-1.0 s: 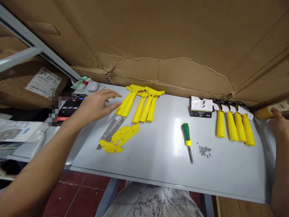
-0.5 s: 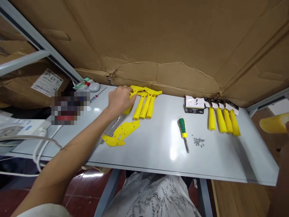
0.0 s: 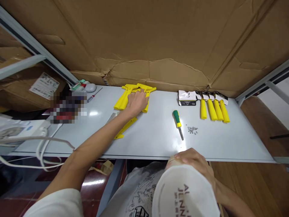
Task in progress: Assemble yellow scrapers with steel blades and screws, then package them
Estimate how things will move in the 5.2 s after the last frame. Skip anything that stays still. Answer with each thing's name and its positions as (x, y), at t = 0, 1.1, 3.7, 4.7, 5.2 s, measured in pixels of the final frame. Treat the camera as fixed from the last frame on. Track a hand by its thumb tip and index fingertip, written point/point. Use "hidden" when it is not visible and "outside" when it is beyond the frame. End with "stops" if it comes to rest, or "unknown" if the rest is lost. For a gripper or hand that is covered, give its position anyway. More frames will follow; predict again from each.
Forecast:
plastic cup of yellow drink: (183, 190) (172, 194) hidden (233, 111) (233, 111)
yellow scraper handle: (143, 96) (151, 131) (156, 138) stops
left hand: (148, 97)/(143, 93) (149, 134)/(147, 131) (131, 94)/(130, 89) (121, 111)/(116, 104) (120, 108)/(115, 104)
right hand: (186, 191)/(181, 163) (183, 211)/(175, 181) unknown

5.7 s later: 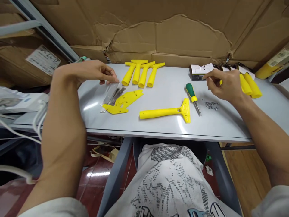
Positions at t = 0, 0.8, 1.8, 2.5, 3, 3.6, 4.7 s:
yellow scraper handle: (166, 112) (166, 112) (166, 112) (166, 112) (170, 106) (168, 94) (172, 103)
steel scraper blade: (111, 92) (188, 84) (194, 85) (180, 96) (192, 85) (191, 86) (184, 102)
left hand: (123, 60)/(136, 59) (181, 88)/(177, 82) (186, 98)/(185, 92) (183, 87)/(179, 82) (172, 109)/(178, 102) (170, 97)/(177, 90) (171, 106)/(179, 101)
right hand: (206, 81)/(203, 81) (192, 82)/(196, 83) (197, 83)/(199, 88) (181, 105)/(181, 102) (190, 98)/(195, 76) (189, 96)/(190, 80) (191, 86)/(194, 77)

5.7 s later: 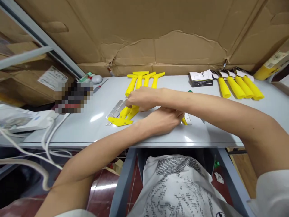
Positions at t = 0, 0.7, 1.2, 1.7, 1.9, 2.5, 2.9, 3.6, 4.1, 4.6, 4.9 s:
yellow scraper handle: (182, 118) (178, 115) (177, 115) (174, 115) (173, 115) (172, 114) (172, 114) (170, 112) (168, 110) (172, 101) (171, 104)
steel scraper blade: (187, 118) (184, 114) (182, 114) (182, 112) (182, 113) (183, 117) (183, 118) (183, 116) (187, 108) (191, 98) (191, 99)
yellow scraper cover plate: (133, 112) (197, 81) (196, 91) (192, 97) (188, 103) (184, 109) (183, 110) (180, 113) (178, 112) (189, 97) (188, 99)
left hand: (177, 116)/(181, 113) (174, 115)/(178, 119) (175, 116)/(180, 118) (175, 115)/(180, 118) (174, 115)/(181, 119) (174, 116)/(179, 118) (174, 115)/(180, 118) (173, 115)/(173, 111) (170, 112)/(171, 109) (177, 101)/(176, 102) (186, 107)/(184, 84)
right hand: (138, 106)/(130, 107) (197, 81)/(198, 78) (194, 94)/(191, 82) (188, 103)/(187, 96) (190, 114)/(183, 101) (187, 121)/(182, 112) (188, 121)/(182, 113) (184, 123)/(179, 112) (186, 126)/(177, 115) (187, 99)/(193, 83) (185, 104)/(188, 93)

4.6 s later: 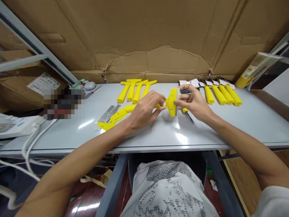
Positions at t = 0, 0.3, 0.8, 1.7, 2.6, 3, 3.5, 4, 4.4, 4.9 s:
yellow scraper handle: (158, 105) (156, 108) (154, 110) (155, 105) (155, 105) (156, 105) (157, 108) (159, 113) stops
steel scraper blade: (177, 103) (175, 104) (172, 104) (171, 100) (170, 98) (172, 100) (173, 103) (177, 110) (178, 112) (178, 112)
yellow scraper cover plate: (172, 102) (171, 103) (167, 104) (166, 101) (165, 99) (167, 101) (169, 104) (172, 110) stops
left hand: (164, 106)/(162, 107) (171, 111)/(168, 91) (172, 107)/(167, 98) (171, 103)/(167, 95) (170, 104)/(168, 104) (169, 106)/(168, 108) (169, 109)/(166, 103) (175, 115)/(165, 103) (176, 118)/(166, 105) (175, 118)/(167, 106)
right hand: (173, 104)/(178, 90) (170, 108)/(173, 99) (170, 105)/(171, 103) (168, 104)/(170, 101) (195, 99)/(198, 100) (207, 113)/(206, 112) (192, 102)/(194, 101) (175, 106)/(175, 102) (170, 108)/(174, 108) (169, 107)/(175, 110)

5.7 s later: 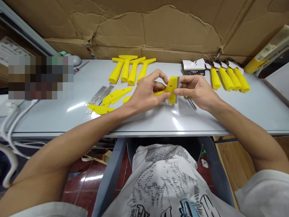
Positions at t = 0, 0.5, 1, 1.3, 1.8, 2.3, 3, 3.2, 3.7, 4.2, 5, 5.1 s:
yellow scraper handle: (158, 93) (159, 92) (159, 97) (159, 97) (158, 94) (158, 92) (159, 93) (163, 94) (165, 92) (159, 96) stops
steel scraper blade: (177, 87) (178, 86) (181, 96) (181, 98) (178, 93) (177, 89) (174, 90) (175, 93) (178, 94) (180, 88) (180, 83) (181, 82)
yellow scraper cover plate: (172, 90) (173, 89) (176, 95) (176, 96) (173, 92) (172, 89) (170, 90) (170, 92) (173, 92) (174, 91) (174, 87) (174, 87)
small metal screw: hidden hidden hidden hidden hidden hidden (187, 78) (173, 90) (170, 89) hidden hidden hidden
left hand: (178, 97)/(167, 82) (179, 95)/(166, 83) (179, 102)/(169, 84) (180, 103)/(170, 86) (177, 98)/(167, 83) (174, 95)/(168, 85) (170, 95)/(167, 86) (174, 98)/(169, 89) (176, 96)/(171, 89) (177, 96)/(171, 90) (174, 93)/(170, 87) (174, 93)/(171, 88)
right hand: (173, 93)/(173, 87) (173, 91)/(174, 87) (179, 92)/(178, 92) (181, 92)/(177, 92) (181, 82)/(180, 94) (190, 88)/(195, 88) (186, 78)/(189, 79) (173, 90)/(173, 92) (170, 93)/(173, 88) (171, 91)/(180, 75) (170, 90)/(179, 89) (170, 90)/(180, 89)

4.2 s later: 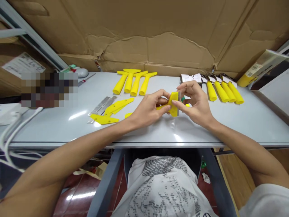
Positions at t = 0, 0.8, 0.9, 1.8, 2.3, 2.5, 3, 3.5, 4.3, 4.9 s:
yellow scraper handle: (160, 108) (160, 107) (160, 107) (164, 101) (150, 100) (144, 106) (144, 106) (143, 105) (158, 105) (145, 100)
yellow scraper cover plate: (174, 104) (174, 100) (174, 100) (174, 99) (176, 96) (172, 101) stops
left hand: (176, 108)/(171, 103) (174, 105)/(170, 100) (174, 106)/(171, 101) (172, 104)/(169, 101) (171, 100)/(171, 98) (170, 103)/(169, 101) (171, 106)/(168, 102) (170, 104)/(167, 102) (171, 104)/(167, 101) (169, 106)/(165, 103)
right hand: (171, 104)/(179, 90) (170, 104)/(178, 102) (170, 104)/(179, 102) (171, 102)/(175, 102) (174, 99)/(176, 97) (171, 102)/(175, 101) (171, 104)/(174, 100) (168, 105)/(180, 100) (172, 104)/(178, 100) (169, 109)/(171, 104)

